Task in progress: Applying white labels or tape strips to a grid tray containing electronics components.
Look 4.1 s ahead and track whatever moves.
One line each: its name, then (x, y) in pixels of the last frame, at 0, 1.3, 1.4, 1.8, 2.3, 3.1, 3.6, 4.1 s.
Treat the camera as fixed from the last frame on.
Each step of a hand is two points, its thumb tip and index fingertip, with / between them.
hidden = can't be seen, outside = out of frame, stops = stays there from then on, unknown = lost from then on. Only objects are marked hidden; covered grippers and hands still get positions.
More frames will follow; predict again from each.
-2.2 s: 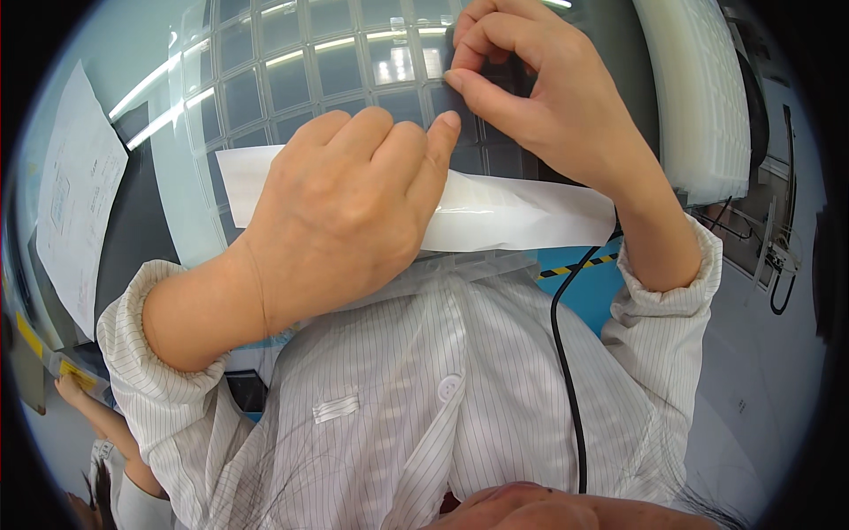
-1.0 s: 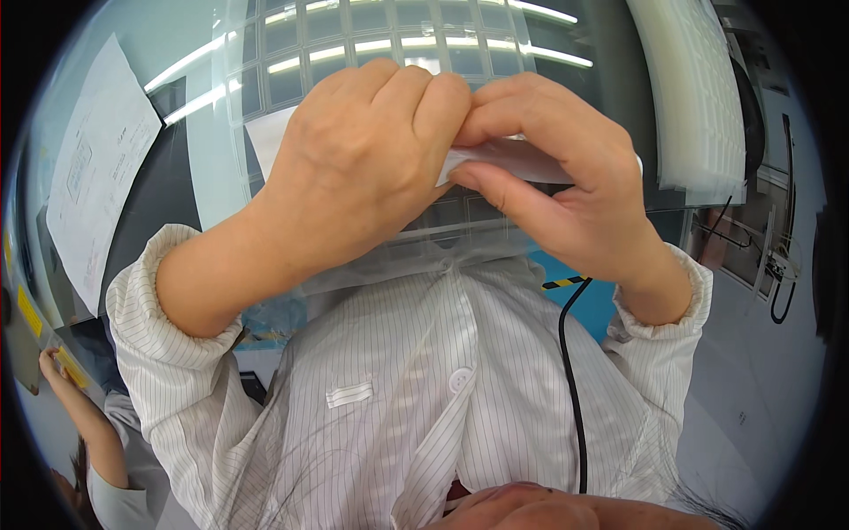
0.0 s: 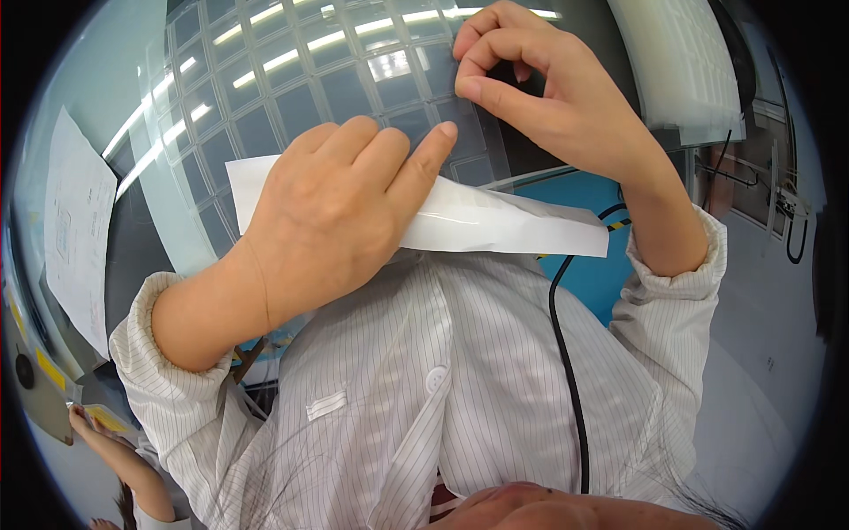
white glossy label backing strip: (424, 215) (432, 208) (430, 196) (395, 158) (377, 182) (307, 158) stops
left hand: (385, 203)/(458, 125) (392, 186)/(468, 112) (387, 183)/(456, 106) (368, 167)/(392, 89) (340, 173)/(334, 148) (272, 175)/(283, 83) (269, 185)/(288, 81) (272, 175)/(286, 80)
right hand: (461, 88)/(473, 91) (459, 85)/(471, 75) (458, 78)/(468, 68) (447, 164)/(434, 124) (439, 175)/(432, 159) (287, 43)/(305, 39) stops

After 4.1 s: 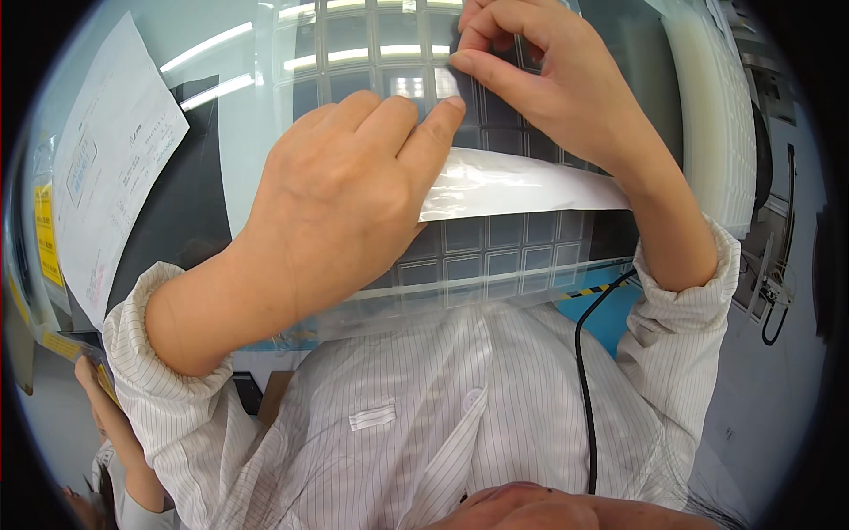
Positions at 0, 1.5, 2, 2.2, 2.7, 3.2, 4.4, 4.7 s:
white glossy label backing strip: (448, 184) (432, 168) (440, 184) (445, 192) (434, 196) (434, 187) (418, 178) (416, 179)
left hand: (388, 184)/(464, 101) (423, 166)/(397, 131) (388, 176)/(432, 96) (393, 182)/(433, 102) (386, 188)/(424, 105) (386, 177)/(425, 98) (380, 174)/(367, 174) (389, 185)/(365, 183)
right hand: (464, 63)/(478, 63) (484, 171)/(491, 156) (428, 46)/(442, 54) (424, 57)/(441, 62) (413, 61)/(430, 61) (423, 64)/(433, 63) (454, 192)/(447, 167) (452, 197)/(450, 191)

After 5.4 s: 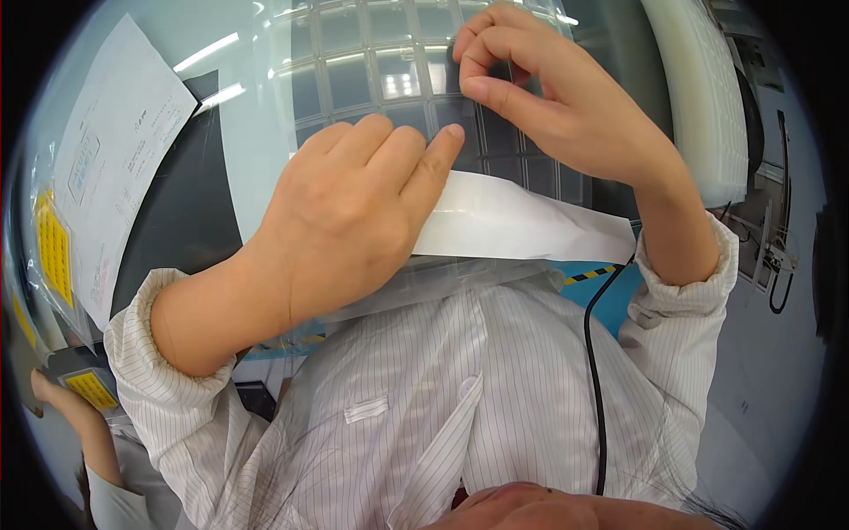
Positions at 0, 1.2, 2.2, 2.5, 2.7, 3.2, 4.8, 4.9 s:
white glossy label backing strip: (451, 215) (448, 217) (443, 214) (450, 215) (451, 213) (454, 164) (469, 95) (454, 104)
left hand: (413, 213)/(461, 129) (397, 210)/(460, 127) (401, 209)/(463, 126) (406, 209)/(464, 127) (406, 208)/(464, 126) (398, 164)/(436, 106) (348, 114)/(402, 43) (350, 116)/(399, 45)
right hand: (469, 88)/(485, 85) (457, 98)/(478, 88) (457, 109)/(468, 97) (480, 118)/(482, 108) (470, 114)/(475, 103) (485, 97)/(482, 77) (594, 102)/(582, 57) (529, 111)/(508, 57)

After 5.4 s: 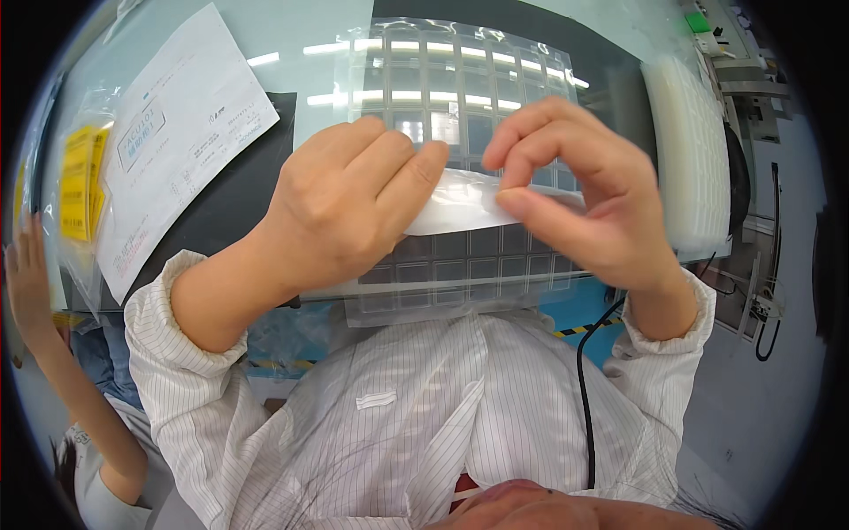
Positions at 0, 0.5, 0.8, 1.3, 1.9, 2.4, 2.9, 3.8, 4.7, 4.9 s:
white glossy label backing strip: (454, 201) (447, 242) (443, 243) (442, 245) (438, 245) (441, 244) (444, 244) (435, 216) stops
left hand: (402, 185)/(432, 146) (409, 234)/(438, 191) (399, 246)/(445, 185) (395, 246)/(448, 183) (387, 244)/(441, 182) (392, 244)/(444, 182) (397, 245)/(447, 183) (397, 200)/(396, 184) (381, 206)/(416, 141) (382, 206)/(417, 142)
right hand: (514, 191)/(517, 177) (465, 151)/(473, 150) (465, 157)/(472, 152) (465, 170)/(466, 163) (459, 169)/(463, 162) (453, 166)/(461, 158) (459, 167)/(464, 163) (468, 228)/(469, 205) (421, 115)/(428, 111) (418, 105)/(431, 110)

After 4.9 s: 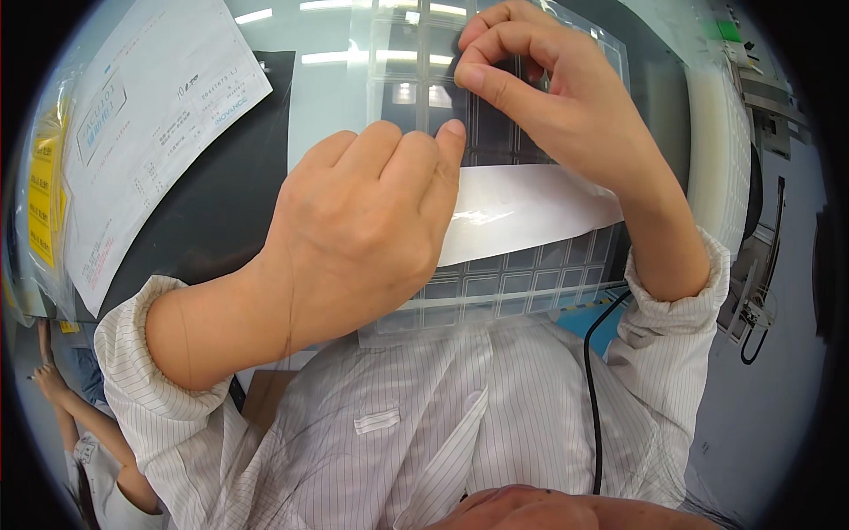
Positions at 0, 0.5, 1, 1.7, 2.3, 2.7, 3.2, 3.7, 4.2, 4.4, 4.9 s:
left hand: (404, 200)/(458, 125) (402, 201)/(457, 125) (402, 198)/(458, 124) (402, 197)/(461, 125) (402, 196)/(457, 122) (404, 196)/(460, 124) (411, 190)/(446, 132) (410, 182)/(418, 156) (393, 169)/(410, 135) (400, 165)/(389, 171) (381, 198)/(409, 140)
right hand: (462, 78)/(476, 86) (476, 99)/(483, 94) (489, 111)/(484, 101) (471, 109)/(483, 98) (479, 104)/(488, 99) (456, 82)/(471, 77) (493, 213)/(484, 177) (524, 171)/(527, 157) (428, 86)/(433, 85) (415, 81)/(431, 87) (409, 88)/(427, 90)

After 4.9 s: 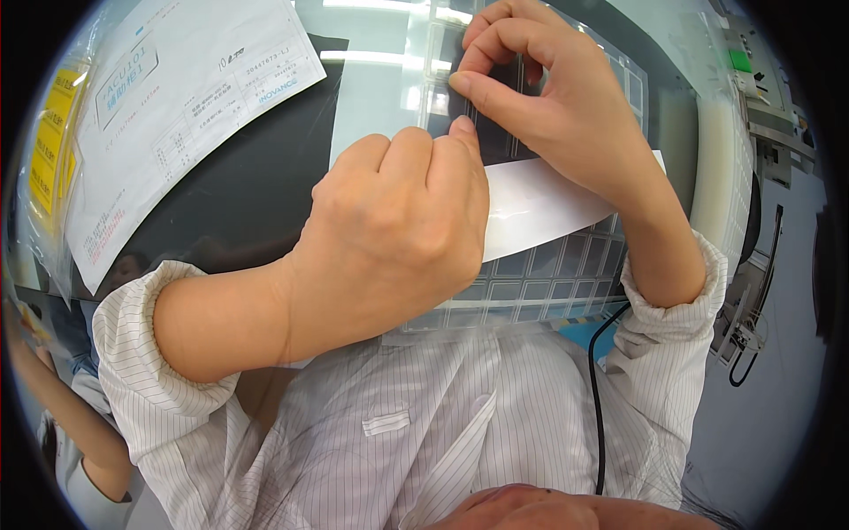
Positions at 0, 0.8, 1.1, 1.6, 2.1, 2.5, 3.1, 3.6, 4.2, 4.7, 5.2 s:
white glossy label backing strip: (500, 209) (513, 190) (534, 155) (519, 231) (501, 292) (487, 327) (488, 293) (513, 289) (536, 306) (571, 297) (565, 286)
left hand: (421, 176)/(455, 125) (444, 159)/(436, 149) (476, 137)/(473, 126) (502, 207)/(521, 177) (480, 274)/(508, 234) (485, 297)/(496, 272) (478, 270)/(465, 248) (481, 321)/(482, 289) (518, 321)/(515, 314) (527, 289)/(535, 285) (525, 269)/(528, 265)
right hand: (462, 79)/(476, 83) (457, 61)/(477, 46) (534, 105)/(532, 79) (539, 219)/(552, 213) (522, 290)/(531, 283) (519, 346)/(527, 334) (493, 309)/(503, 275) (532, 291)/(525, 276) (548, 305)/(562, 305) (577, 203)/(581, 197) (582, 231)/(585, 221)

